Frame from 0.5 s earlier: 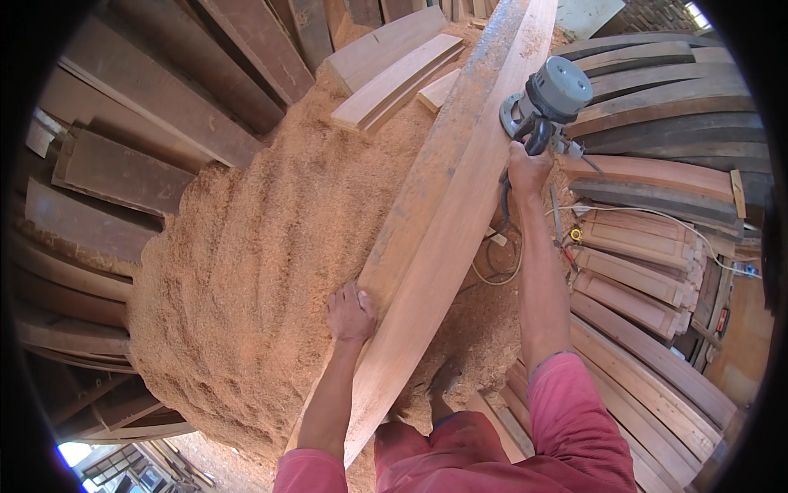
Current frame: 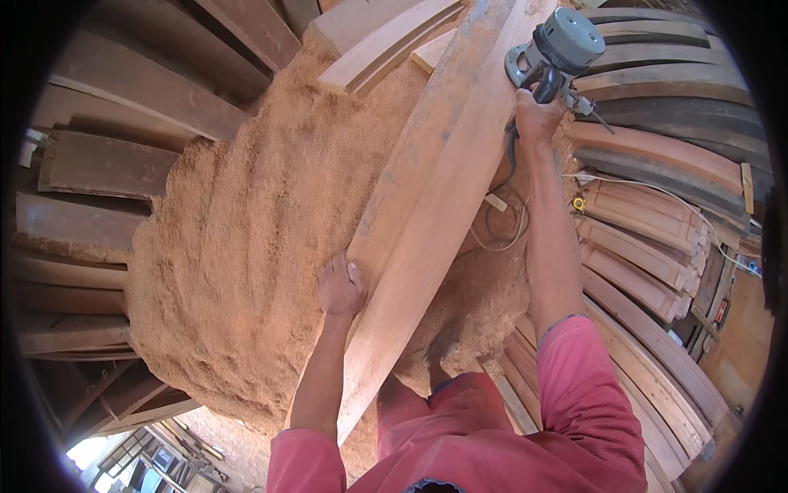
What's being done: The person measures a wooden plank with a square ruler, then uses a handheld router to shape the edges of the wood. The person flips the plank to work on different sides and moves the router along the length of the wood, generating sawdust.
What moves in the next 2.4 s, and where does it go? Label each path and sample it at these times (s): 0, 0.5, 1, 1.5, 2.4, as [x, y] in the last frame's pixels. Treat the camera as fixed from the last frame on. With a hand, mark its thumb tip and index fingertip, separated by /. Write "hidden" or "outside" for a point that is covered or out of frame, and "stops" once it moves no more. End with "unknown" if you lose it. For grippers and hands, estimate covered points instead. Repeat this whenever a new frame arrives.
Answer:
grey handheld wood router: [559, 51] [559, 43] [561, 35] [563, 26] [567, 10]
left hand: [353, 267]/[344, 258] [354, 271]/[344, 261] [352, 276]/[344, 262] [351, 283]/[341, 272] [350, 283]/[338, 272]
right hand: [522, 91]/[528, 89] [526, 81]/[531, 79] [529, 72]/[534, 69] [534, 62]/[538, 59] [541, 40]/[545, 40]

